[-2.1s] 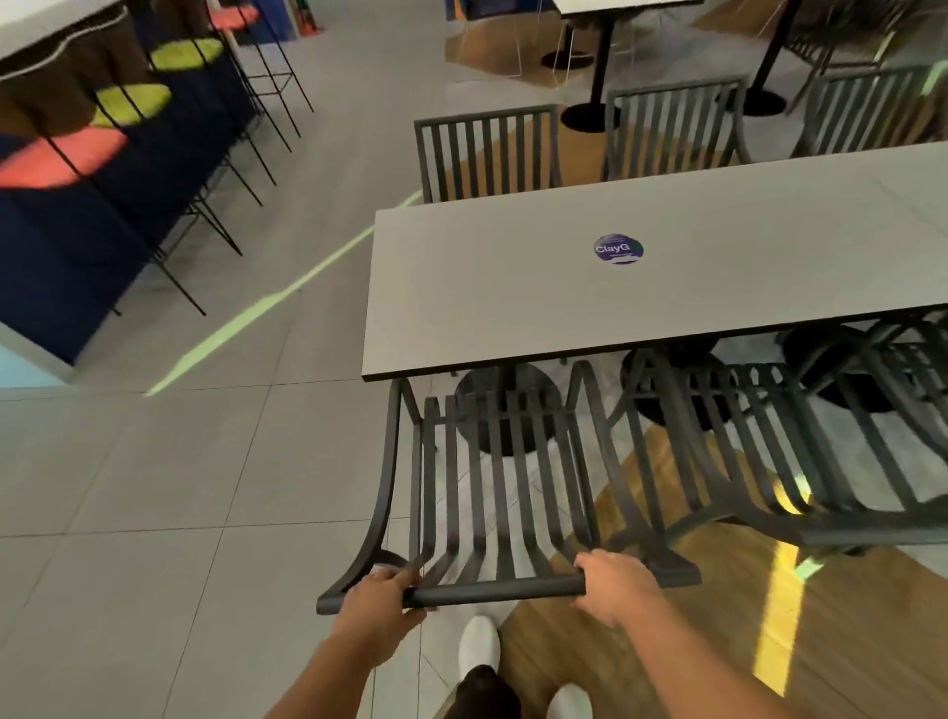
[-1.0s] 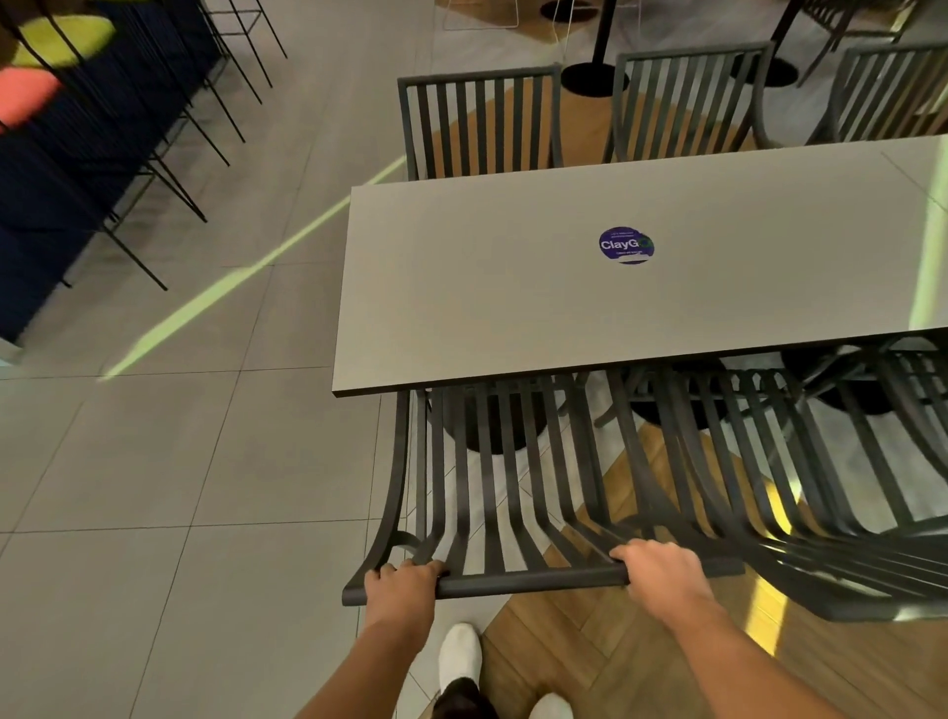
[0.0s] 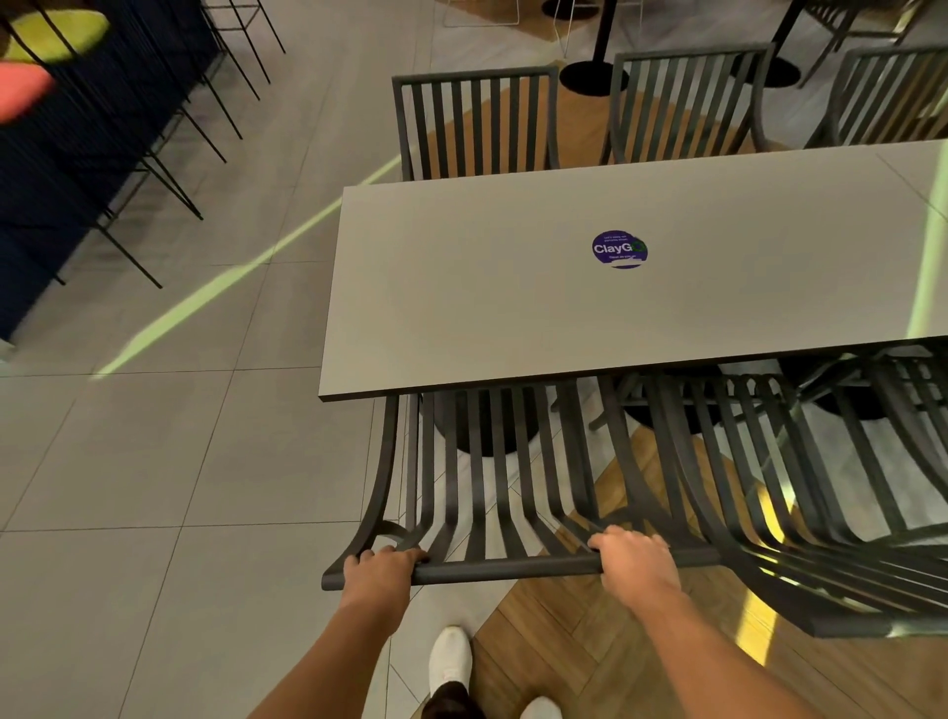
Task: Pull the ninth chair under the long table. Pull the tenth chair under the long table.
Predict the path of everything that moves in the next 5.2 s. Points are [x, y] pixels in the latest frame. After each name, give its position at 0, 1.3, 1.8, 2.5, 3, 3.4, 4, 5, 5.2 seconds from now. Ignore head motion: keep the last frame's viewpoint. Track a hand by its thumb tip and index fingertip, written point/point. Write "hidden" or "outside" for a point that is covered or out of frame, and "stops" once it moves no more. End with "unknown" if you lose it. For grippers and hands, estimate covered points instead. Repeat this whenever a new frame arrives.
dark slatted armchair: [496, 492] [472, 481] stops
dark slatted armchair: [785, 489] [785, 489] [785, 489] [794, 499] [792, 501] [796, 487] [800, 459] [808, 457] [805, 448]
left hand: [394, 587]/[426, 543] [814, 559]/[806, 567] [871, 540]/[859, 545] [905, 630]/[889, 604] [881, 612]/[874, 578] [901, 579]/[891, 548] [922, 521]/[906, 502] outside outside
right hand: [607, 565]/[589, 542] outside outside outside outside outside outside outside outside

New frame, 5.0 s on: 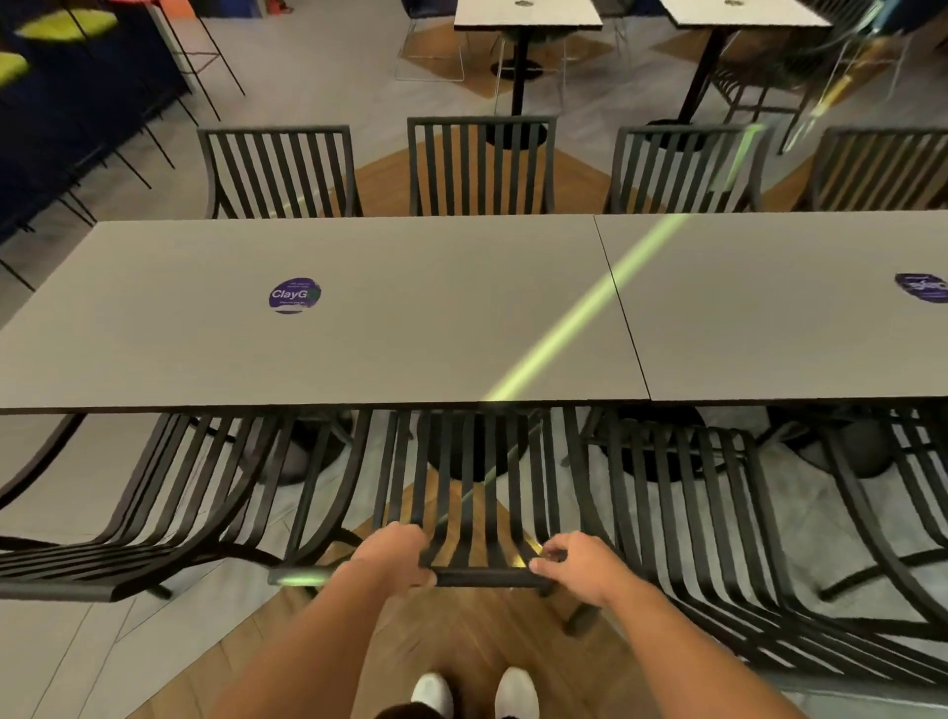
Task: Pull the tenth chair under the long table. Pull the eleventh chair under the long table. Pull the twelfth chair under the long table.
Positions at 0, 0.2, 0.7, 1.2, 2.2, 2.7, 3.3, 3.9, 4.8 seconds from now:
dark slatted armchair: [718, 549] [718, 549] [718, 549] [718, 549] [724, 555] [757, 534] [767, 518] [763, 516] [752, 493]
left hand: [427, 571]/[424, 557] [484, 534]/[482, 539] [628, 542]/[621, 555] [780, 611]/[763, 614] [771, 659]/[773, 644] [840, 613]/[836, 597] [862, 587]/[854, 567] [858, 583]/[857, 560] outside
right hand: [531, 563]/[541, 544] [601, 542]/[603, 539] [753, 590]/[747, 592] [917, 628]/[909, 635] outside/[908, 654] outside outside outside outside

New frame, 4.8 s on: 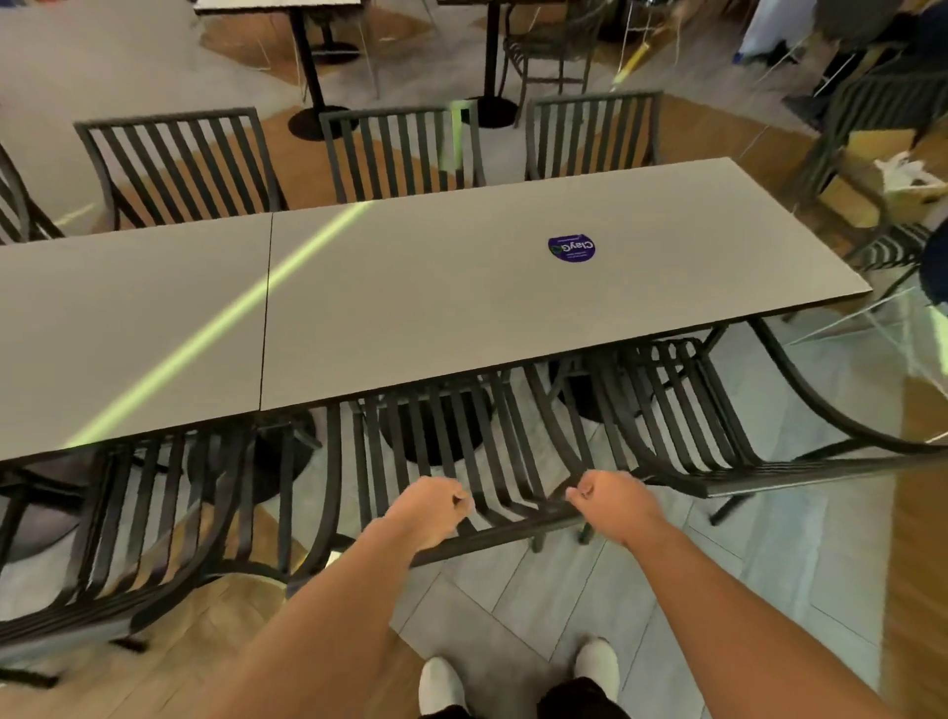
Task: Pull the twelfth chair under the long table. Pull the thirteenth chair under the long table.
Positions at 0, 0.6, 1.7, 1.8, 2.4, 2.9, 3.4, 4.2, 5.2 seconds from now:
dark slatted armchair: [704, 422] [704, 422] [711, 426] [706, 429] [722, 428] [735, 415] [736, 414] [727, 416] [727, 416]
left hand: [465, 499]/[466, 499] [702, 468]/[690, 485] [780, 485]/[764, 478] [772, 482]/[755, 472] [784, 475]/[773, 469] [798, 452]/[787, 447] [796, 449]/[786, 447] [842, 378]/[823, 393] [935, 269]/[924, 291]
right hand: [571, 487]/[582, 500] [814, 488]/[821, 503] [874, 481]/[855, 456] [880, 481]/[859, 462] [903, 467]/[876, 453] [908, 436]/[884, 426] [900, 433]/[873, 421] [925, 373]/[910, 372] outside

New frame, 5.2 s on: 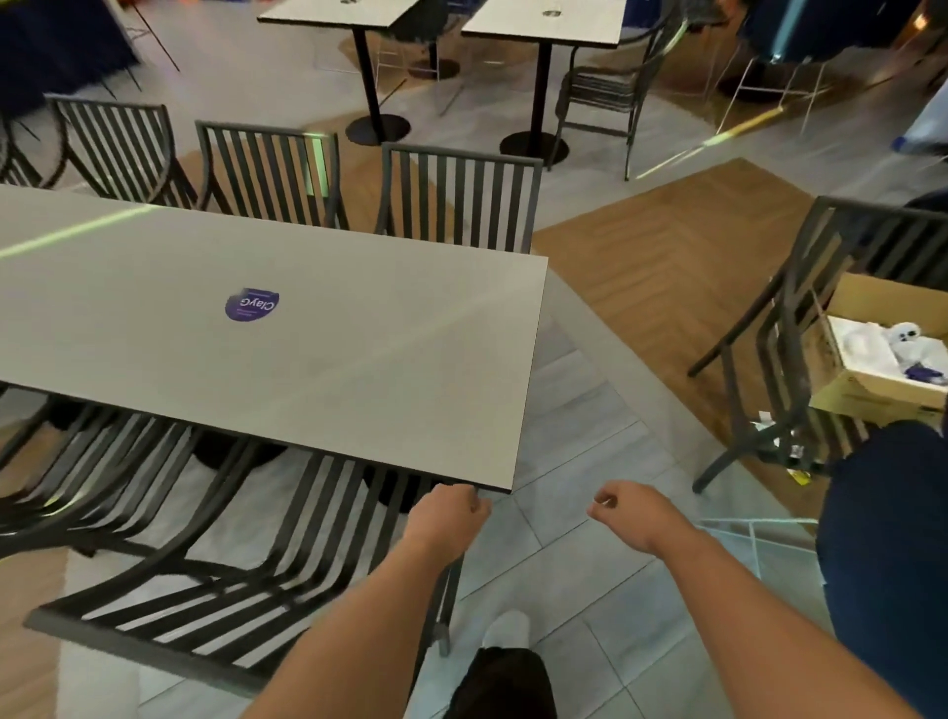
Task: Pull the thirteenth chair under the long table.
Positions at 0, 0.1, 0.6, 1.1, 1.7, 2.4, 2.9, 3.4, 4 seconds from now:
left hand: [485, 496]/[471, 518] [497, 470]/[486, 490] [531, 310]/[523, 333] [536, 219]/[531, 239] [533, 162]/[534, 176] [479, 146]/[483, 157] [497, 134]/[509, 138] [499, 141]/[505, 151] [498, 147]/[503, 156]
right hand: [590, 509]/[600, 505] [595, 484]/[604, 482] [610, 299]/[615, 303] [601, 221]/[605, 226] [553, 137]/[554, 143] [487, 99]/[486, 107] [461, 96]/[458, 105] [449, 115]/[444, 124] [440, 151]/[429, 162]

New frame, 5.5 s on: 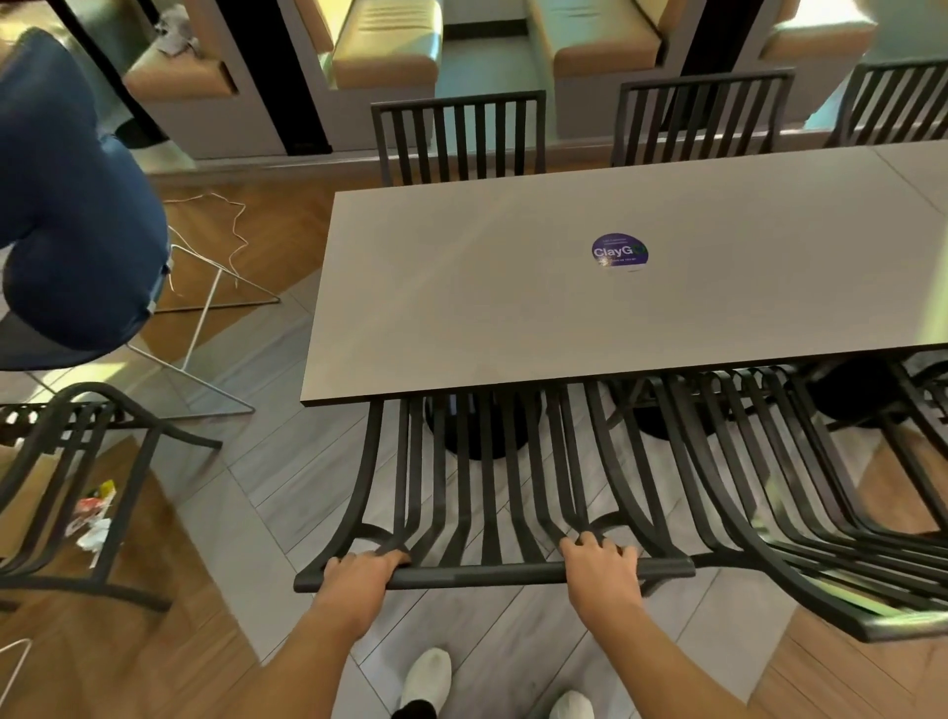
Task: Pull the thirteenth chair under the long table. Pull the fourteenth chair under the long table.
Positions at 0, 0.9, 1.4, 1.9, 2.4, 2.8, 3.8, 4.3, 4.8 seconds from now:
dark slatted armchair: [489, 497] [465, 468] stops
dark slatted armchair: [792, 474] [792, 474] [792, 474] [792, 474] [792, 474] [792, 474] [833, 506] [825, 483] [810, 467]
left hand: [367, 586]/[407, 550] [581, 540]/[568, 539] [737, 509]/[718, 527] [869, 493]/[844, 505] outside outside outside outside outside
right hand: [577, 578]/[566, 544] [731, 558]/[729, 539] [883, 551]/[883, 532] outside outside outside outside outside outside

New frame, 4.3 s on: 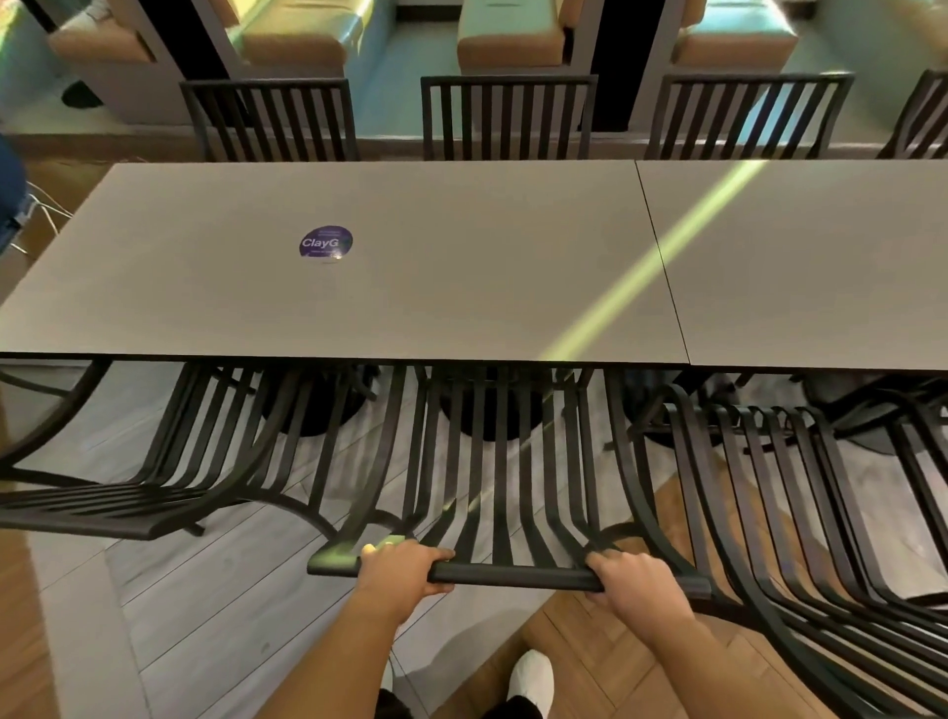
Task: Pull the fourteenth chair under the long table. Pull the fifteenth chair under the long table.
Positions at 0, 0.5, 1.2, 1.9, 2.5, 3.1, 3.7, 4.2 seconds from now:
dark slatted armchair: [501, 489] [498, 472] [495, 468] [493, 450] stops
dark slatted armchair: [800, 541] [800, 541] [800, 541] [800, 541] [800, 541] [825, 557] [850, 539] [873, 501]
left hand: [449, 581]/[451, 546] [448, 546]/[454, 517] [462, 544]/[455, 496] [671, 519]/[658, 514] [934, 666]/[900, 649] outside/[931, 701] [874, 661]/[866, 655] [867, 591]/[861, 585]
right hand: [582, 580]/[578, 567] [581, 536]/[575, 525] [559, 549]/[570, 534] [800, 565]/[800, 576] outside outside outside outside

